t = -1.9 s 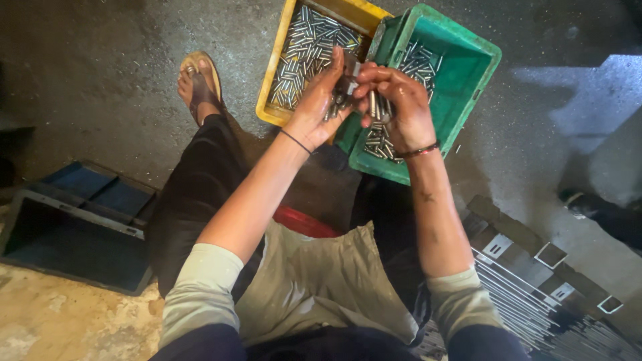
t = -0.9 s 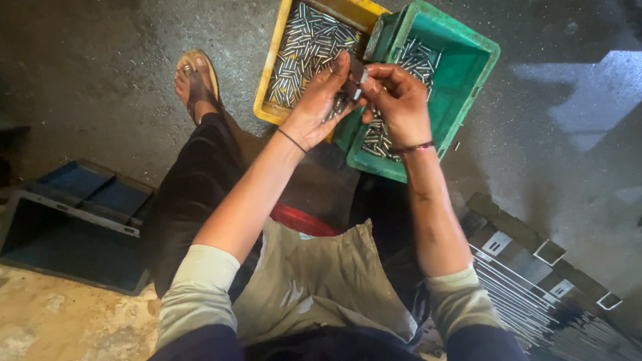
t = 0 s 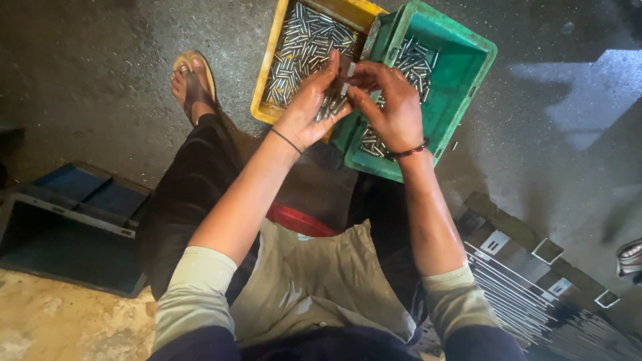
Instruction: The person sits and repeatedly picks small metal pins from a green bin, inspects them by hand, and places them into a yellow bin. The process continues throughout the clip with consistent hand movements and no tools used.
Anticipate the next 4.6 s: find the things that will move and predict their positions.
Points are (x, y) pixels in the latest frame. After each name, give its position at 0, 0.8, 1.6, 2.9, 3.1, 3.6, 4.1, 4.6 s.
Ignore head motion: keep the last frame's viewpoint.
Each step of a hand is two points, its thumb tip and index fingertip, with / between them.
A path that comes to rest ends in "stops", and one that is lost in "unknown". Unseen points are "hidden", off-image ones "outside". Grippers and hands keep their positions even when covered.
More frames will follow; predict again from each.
left hand: (329, 53)/(352, 71) (327, 51)/(357, 65) (333, 56)/(356, 74) (327, 45)/(352, 69) (329, 54)/(352, 74) (320, 43)/(371, 54) (314, 42)/(369, 52) (327, 55)/(369, 68)
right hand: (349, 92)/(356, 67) (373, 85)/(370, 79) (376, 85)/(380, 59) (362, 88)/(358, 81) (362, 91)/(361, 80) (346, 104)/(359, 88) (372, 88)/(364, 78) (362, 90)/(359, 77)

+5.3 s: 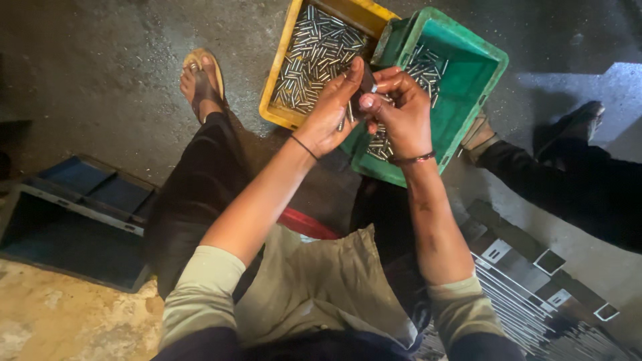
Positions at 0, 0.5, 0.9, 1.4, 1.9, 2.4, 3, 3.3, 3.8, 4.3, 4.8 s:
small slotted metal gauge block: (366, 81) (355, 81) (347, 76) (357, 84) (359, 87) (357, 85) (358, 84) (356, 86) (357, 85) (351, 74) (357, 77)
handful of small steel pins: (345, 116) (341, 108) (336, 107) (339, 112) (340, 114) (335, 117) (335, 116) (333, 117) (334, 115) (334, 110) hidden
small bunch of steel pins: hidden (392, 98) (381, 101) hidden hidden hidden (384, 118) (379, 119) stops
left hand: (353, 63)/(389, 76) (336, 52)/(385, 60) (330, 49)/(377, 57) (339, 54)/(384, 64) (345, 58)/(384, 70) (339, 57)/(381, 66) (337, 57)/(361, 82) (340, 59)/(382, 71) (344, 60)/(380, 74) (334, 52)/(372, 61) (341, 52)/(375, 64)
right hand: (365, 97)/(376, 92) (364, 94)/(376, 79) (357, 104)/(370, 94) (373, 96)/(384, 84) (373, 94)/(372, 84) (342, 118)/(346, 112) (377, 97)/(374, 82) (372, 93)/(369, 82) (370, 90)/(369, 81) (367, 110)/(361, 104) (339, 120)/(339, 115)

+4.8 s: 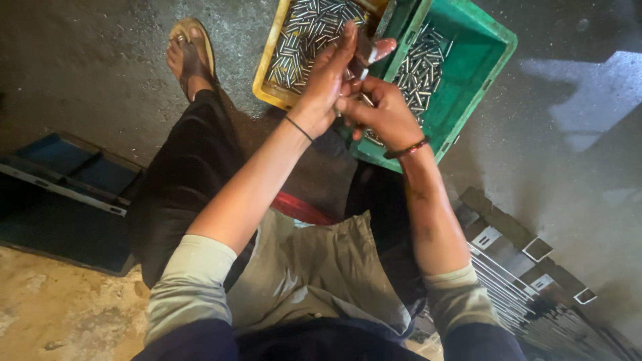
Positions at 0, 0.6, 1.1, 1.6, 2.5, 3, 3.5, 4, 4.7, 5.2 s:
small slotted metal gauge block: (362, 58) (347, 64) (354, 74) (335, 42) (355, 36) (357, 43) (355, 47) (349, 43) (376, 55) (377, 58)
handful of small steel pins: hidden hidden hidden hidden hidden hidden hidden (400, 97) (371, 115) (361, 106)
left hand: (347, 29)/(382, 44) (325, 30)/(366, 55) (338, 30)/(372, 63) (307, 9)/(343, 38) (332, 5)/(363, 34) (338, 15)/(364, 44) (335, 15)/(364, 45) (328, 20)/(358, 40) (359, 47)/(392, 52) (361, 72)/(378, 75)
right hand: (340, 104)/(340, 98) (373, 79)/(381, 58) (363, 81)/(363, 64) (445, 50)/(451, 35) (369, 126)/(390, 77) (371, 126)/(390, 82) (375, 121)/(389, 89) (386, 100)/(391, 96) (356, 113)/(362, 112) (364, 99)/(361, 92)

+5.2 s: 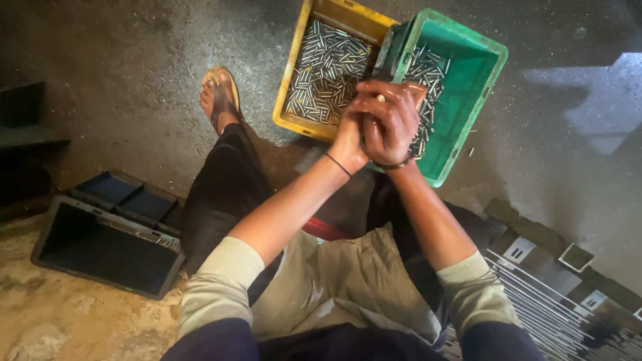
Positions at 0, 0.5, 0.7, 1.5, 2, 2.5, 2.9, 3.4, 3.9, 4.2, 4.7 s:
small slotted metal gauge block: (379, 78) (367, 79) (368, 84) (364, 81) (362, 84) (363, 84) (364, 91) (335, 67) (343, 76) (349, 86) (339, 81)
handful of small steel pins: (368, 119) (359, 114) (360, 117) (356, 111) (352, 112) (353, 114) (352, 121) (342, 97) (346, 103) (350, 113) (348, 101)
left hand: (366, 91)/(382, 92) (349, 69)/(378, 85) (351, 69)/(373, 84) (347, 62)/(372, 79) (350, 62)/(370, 86) (345, 62)/(370, 86) (352, 69)/(371, 92) (317, 56)/(341, 73) (322, 65)/(349, 79) (332, 62)/(358, 89) (315, 55)/(345, 80)
right hand: (368, 109)/(363, 101) (391, 80)/(392, 61) (386, 86)/(381, 78) (406, 81)/(393, 86) (371, 100)/(382, 88) (386, 87)/(381, 77) (374, 95)/(376, 90) (365, 98)/(370, 92) (347, 121)/(350, 107) (369, 97)/(364, 85) (373, 99)/(375, 90)

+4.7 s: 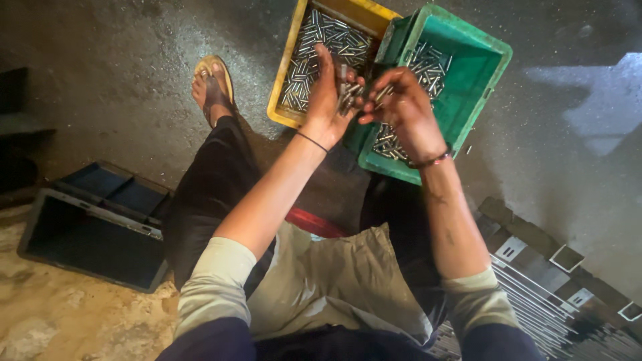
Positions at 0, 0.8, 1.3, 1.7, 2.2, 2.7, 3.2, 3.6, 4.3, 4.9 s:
small slotted metal gauge block: (340, 76) (349, 84) (354, 87) (350, 84) (317, 68) (334, 74) (349, 87) (351, 85) (341, 80) (353, 86)
handful of small steel pins: (349, 97) (353, 107) (354, 107) (351, 107) (332, 83) (346, 87) (351, 106) (349, 107) (346, 98) (351, 106)
left hand: (316, 48)/(346, 75) (331, 53)/(356, 82) (333, 54)/(350, 90) (332, 54)/(354, 89) (286, 41)/(316, 67) (310, 50)/(339, 73) (328, 51)/(355, 78) (333, 53)/(355, 83) (317, 53)/(341, 73) (332, 52)/(352, 85)
right hand: (376, 98)/(378, 88) (365, 107)/(365, 89) (366, 97)/(365, 85) (362, 94)/(361, 87) (370, 92)/(375, 79) (339, 113)/(351, 96) (369, 93)/(365, 81) (363, 89)/(360, 81) (358, 104)/(362, 85) (368, 87)/(364, 81)

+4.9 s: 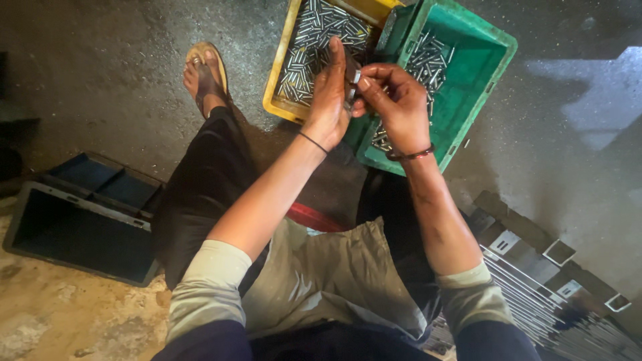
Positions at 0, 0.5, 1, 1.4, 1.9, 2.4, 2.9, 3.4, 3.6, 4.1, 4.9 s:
small slotted metal gauge block: (352, 77) (342, 65) (347, 69) (350, 75) (346, 70) (350, 73) (351, 76) (351, 76) (358, 80) (356, 76) (361, 78)
handful of small steel pins: (350, 98) (350, 88) (349, 93) (351, 92) (350, 89) (350, 98) (352, 97) (351, 99) (354, 104) (353, 99) (349, 85)
left hand: (331, 40)/(351, 75) (316, 37)/(347, 55) (323, 40)/(350, 60) (326, 41)/(355, 72) (317, 34)/(347, 59) (326, 42)/(352, 68) (329, 45)/(357, 76) (328, 42)/(351, 74) (338, 50)/(362, 73) (333, 41)/(356, 75) (343, 39)/(365, 77)
right hand: (368, 78)/(363, 71) (400, 76)/(375, 87) (356, 89)/(370, 74) (371, 79)/(371, 69) (403, 70)/(378, 91) (363, 86)/(369, 77) (373, 76)/(365, 70) (364, 83)/(369, 72) (365, 85)/(370, 71) (378, 85)/(378, 71) (382, 71)/(370, 74)

